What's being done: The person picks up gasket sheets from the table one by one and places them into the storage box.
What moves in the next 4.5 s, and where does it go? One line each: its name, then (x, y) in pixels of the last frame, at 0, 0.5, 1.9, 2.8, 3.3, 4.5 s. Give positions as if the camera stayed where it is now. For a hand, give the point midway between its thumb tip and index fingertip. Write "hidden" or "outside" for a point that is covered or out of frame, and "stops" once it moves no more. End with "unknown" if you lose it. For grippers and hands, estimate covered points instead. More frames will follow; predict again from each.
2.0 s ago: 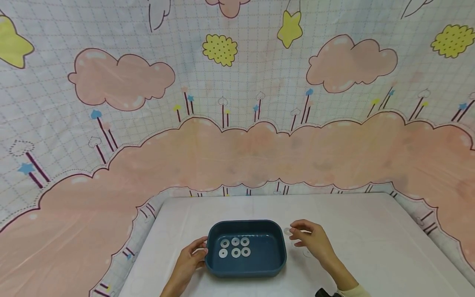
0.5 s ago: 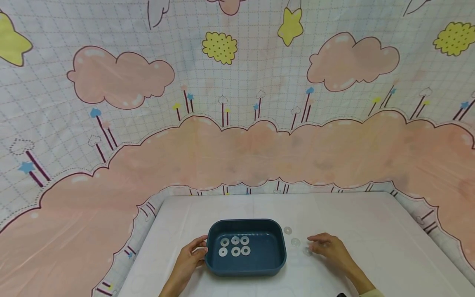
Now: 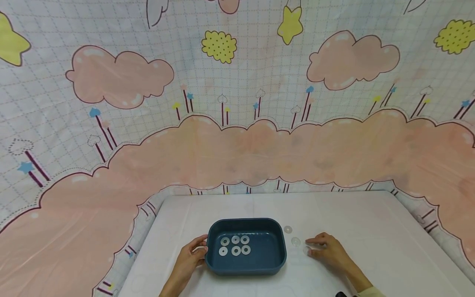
silver ring gasket: (307, 251) (308, 251) (310, 242) (298, 235) (283, 230) (248, 237)
right hand: (302, 248) (302, 251) (304, 241) (295, 231) (281, 227) (244, 233)

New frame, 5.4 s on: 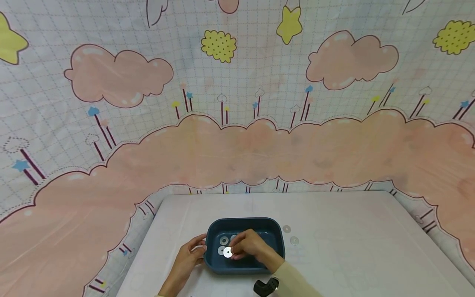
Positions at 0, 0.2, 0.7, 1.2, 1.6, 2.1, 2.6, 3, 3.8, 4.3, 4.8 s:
right hand: (225, 248) (224, 252) (226, 257) (227, 250) (233, 239) (245, 233) (265, 226) (280, 224) (293, 226) (291, 232) (289, 238)

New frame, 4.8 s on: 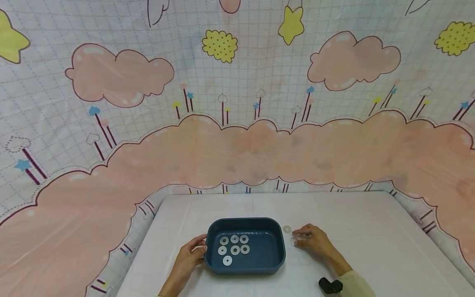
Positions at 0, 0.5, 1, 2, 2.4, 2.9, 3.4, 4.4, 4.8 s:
silver ring gasket: (295, 241) (295, 241) (296, 241) (301, 233) (300, 230) (291, 226) (278, 227) (251, 237) (245, 246)
right hand: (289, 238) (289, 241) (292, 239) (297, 229) (296, 226) (287, 222) (274, 223) (246, 233) (241, 242)

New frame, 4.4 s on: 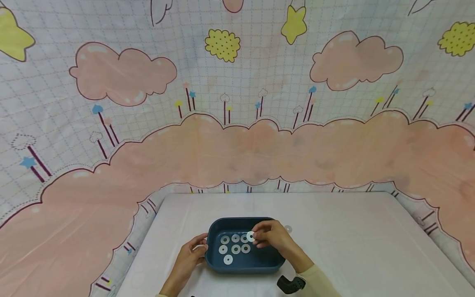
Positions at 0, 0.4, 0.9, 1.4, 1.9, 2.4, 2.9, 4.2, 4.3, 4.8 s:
silver ring gasket: (252, 237) (246, 245) (243, 254) (243, 259) stops
right hand: (248, 233) (242, 242) (240, 252) (240, 256) (239, 253) (244, 238) (256, 227) (290, 217) (290, 217) (286, 220)

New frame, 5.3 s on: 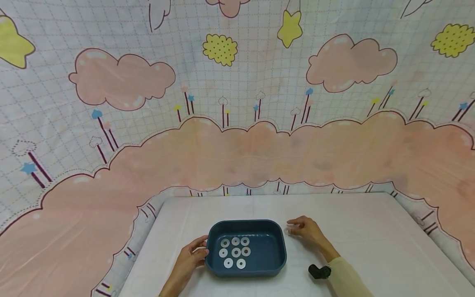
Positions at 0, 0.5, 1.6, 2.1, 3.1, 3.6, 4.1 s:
silver ring gasket: (288, 231) (288, 231) (291, 231) (296, 230) (293, 224) (281, 226) (267, 233)
right hand: (284, 227) (283, 229) (287, 228) (292, 227) (288, 221) (276, 222) (263, 229)

